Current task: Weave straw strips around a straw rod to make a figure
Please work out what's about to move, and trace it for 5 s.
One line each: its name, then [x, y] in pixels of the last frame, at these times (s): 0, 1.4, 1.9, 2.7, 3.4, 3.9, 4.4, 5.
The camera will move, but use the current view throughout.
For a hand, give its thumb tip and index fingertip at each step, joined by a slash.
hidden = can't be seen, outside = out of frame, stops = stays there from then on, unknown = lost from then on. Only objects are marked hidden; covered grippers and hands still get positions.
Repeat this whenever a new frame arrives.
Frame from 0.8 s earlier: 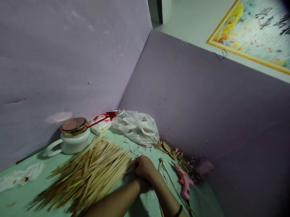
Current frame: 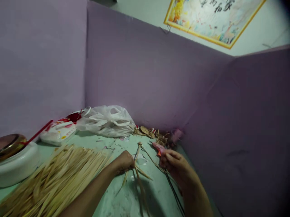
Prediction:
straw strip: hidden outside [147, 174] [150, 194] [151, 189] [141, 196] [123, 183] [123, 187]
right hand: [166, 155]/[163, 155] [144, 199]/[141, 194] [153, 160]/[147, 161] [140, 163]/[135, 162] [139, 163]/[139, 163] [138, 165]/[137, 166] [137, 162]/[140, 163] [140, 167]/[141, 166]

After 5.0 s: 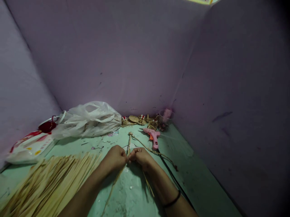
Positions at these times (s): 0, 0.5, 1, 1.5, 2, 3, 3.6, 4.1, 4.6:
left hand: [127, 160]/[124, 164] [130, 152]/[131, 156] [134, 156]/[132, 160] [129, 159]/[127, 161] [128, 159]/[127, 162] [130, 171]/[131, 172] [129, 164]/[128, 165] [129, 162]/[125, 165] unknown
right hand: [130, 158]/[131, 157] [134, 159]/[131, 158] [132, 158]/[132, 158] [134, 158]/[133, 160] [133, 154]/[132, 157] [132, 162]/[132, 164] [133, 162]/[132, 164] [129, 164]/[130, 166] [130, 161]/[131, 165]

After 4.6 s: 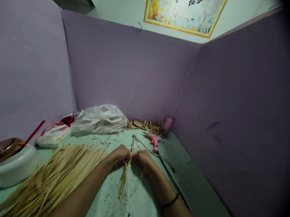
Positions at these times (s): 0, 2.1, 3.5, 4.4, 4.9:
straw strip: hidden hidden [86, 156] [113, 177] [113, 180]

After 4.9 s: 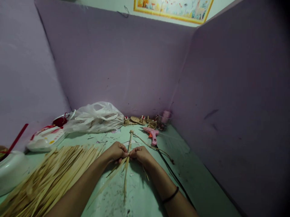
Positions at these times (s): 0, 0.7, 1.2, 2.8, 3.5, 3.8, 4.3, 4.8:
straw strip: [110, 179] [114, 183] [126, 189] hidden hidden hidden hidden hidden

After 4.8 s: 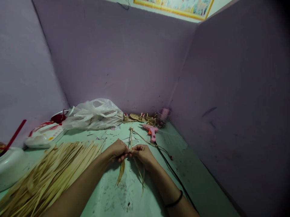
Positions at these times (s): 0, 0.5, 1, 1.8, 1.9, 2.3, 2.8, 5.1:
right hand: [130, 152]/[130, 153] [135, 156]/[136, 157] [142, 165]/[144, 168] [134, 153]/[132, 156] [133, 153]/[132, 156] [130, 154]/[129, 156] [130, 160]/[128, 161] [135, 142]/[134, 143]

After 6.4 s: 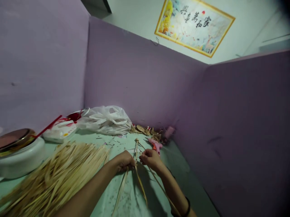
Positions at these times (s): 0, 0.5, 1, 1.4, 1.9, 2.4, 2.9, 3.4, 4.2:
straw strip: [161, 187] [164, 200] [164, 203] [125, 188] [124, 190] [121, 193] [117, 196] [117, 190] [120, 183]
left hand: [134, 166]/[134, 166] [137, 164]/[134, 165] [138, 165]/[134, 166] [140, 164]/[136, 166] [136, 167]/[134, 170] unknown
right hand: [142, 156]/[143, 157] [141, 167]/[137, 168] [141, 166]/[139, 169] [138, 162]/[140, 164] [138, 167]/[140, 166] [141, 170]/[141, 168] [141, 169]/[140, 166] [139, 168]/[139, 168] [140, 172]/[139, 174]

